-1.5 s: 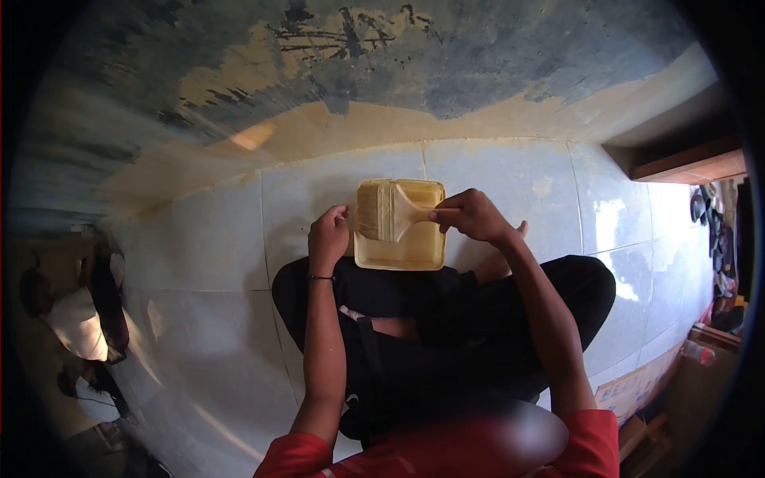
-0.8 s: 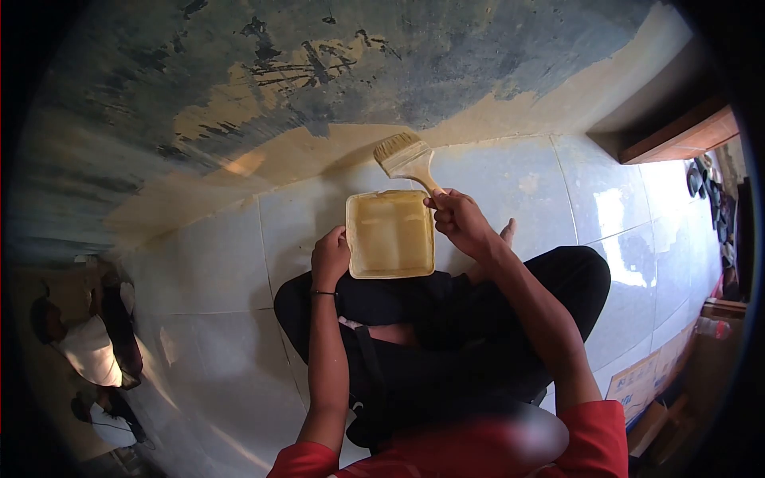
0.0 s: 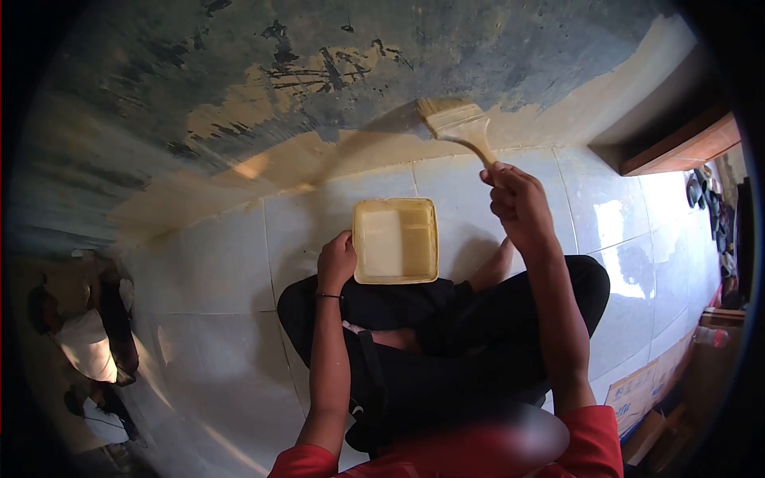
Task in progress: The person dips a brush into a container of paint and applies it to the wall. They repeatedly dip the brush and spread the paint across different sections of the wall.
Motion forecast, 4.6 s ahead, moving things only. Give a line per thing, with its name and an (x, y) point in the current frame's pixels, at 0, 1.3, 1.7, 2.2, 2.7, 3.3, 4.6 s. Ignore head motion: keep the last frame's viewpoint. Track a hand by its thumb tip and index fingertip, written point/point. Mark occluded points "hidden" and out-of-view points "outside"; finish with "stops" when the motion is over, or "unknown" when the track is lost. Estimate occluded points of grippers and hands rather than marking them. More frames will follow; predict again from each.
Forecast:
wide wooden paintbrush: (461, 127) hidden outside (505, 68) (634, 62) outside (603, 129)

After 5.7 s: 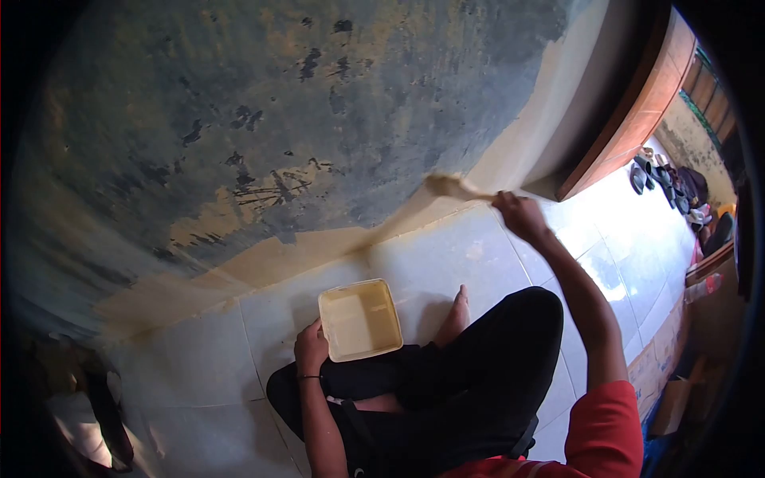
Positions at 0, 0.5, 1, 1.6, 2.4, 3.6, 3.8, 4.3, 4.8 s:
wide wooden paintbrush: (458, 189) (564, 162) (495, 172) (293, 249) (541, 180) (547, 164) (546, 163) (537, 163) (509, 172)
right hand: (496, 205)/(502, 201) (572, 182)/(576, 191) (509, 201)/(513, 210) (333, 270)/(345, 260) (547, 196)/(544, 209) (540, 175)/(532, 184) (540, 174)/(532, 183) (530, 175)/(521, 184) (498, 188)/(488, 199)

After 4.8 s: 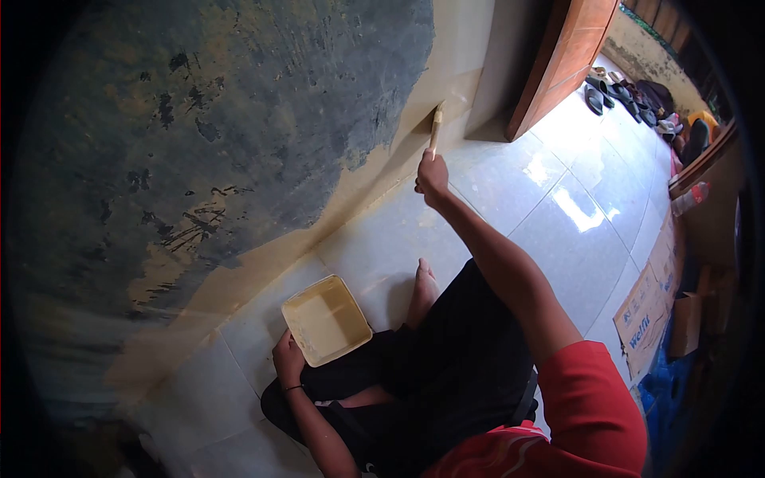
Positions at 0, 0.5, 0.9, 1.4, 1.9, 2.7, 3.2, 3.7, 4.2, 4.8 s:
wide wooden paintbrush: (436, 128) (364, 185) (319, 243) (473, 128) (464, 129) (467, 128) (464, 128) (453, 135) (426, 151) (326, 228)
left hand: (293, 339)/(294, 327) (292, 339)/(293, 326) (292, 340)/(293, 327) (292, 338)/(295, 329) (284, 328)/(286, 324) stops
right hand: (427, 148)/(422, 163) (363, 211)/(366, 227) (340, 264)/(343, 280) (459, 146)/(451, 154) (459, 146)/(447, 158) (460, 143)/(454, 157) (459, 142)/(453, 156) (449, 149)/(445, 163) (421, 167)/(416, 188) (344, 247)/(356, 263)

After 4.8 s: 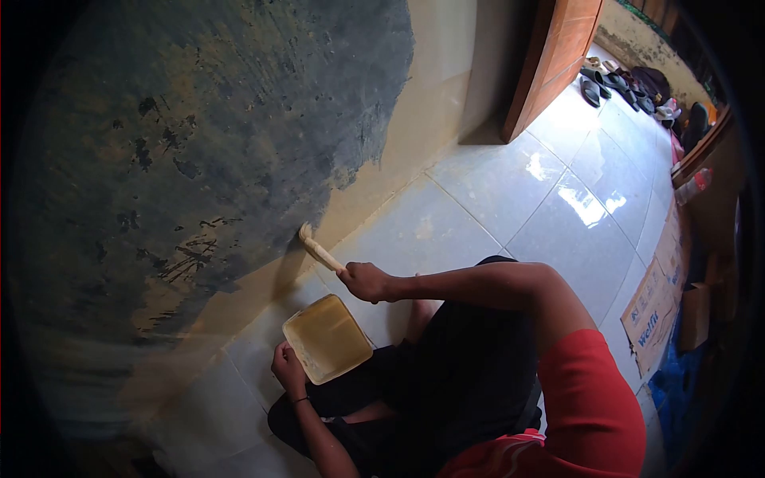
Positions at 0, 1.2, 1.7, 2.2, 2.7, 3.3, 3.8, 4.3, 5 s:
wide wooden paintbrush: (319, 250) (463, 150) (463, 151) (461, 151) (456, 154) (427, 177) (347, 251) (339, 248) (442, 171)
right hand: (338, 269)/(352, 283) (461, 169)/(461, 179) (463, 169)/(470, 178) (461, 172)/(467, 178) (454, 174)/(462, 178) (423, 199)/(436, 210) (374, 268)/(384, 266) (369, 256)/(374, 248) (448, 186)/(457, 195)

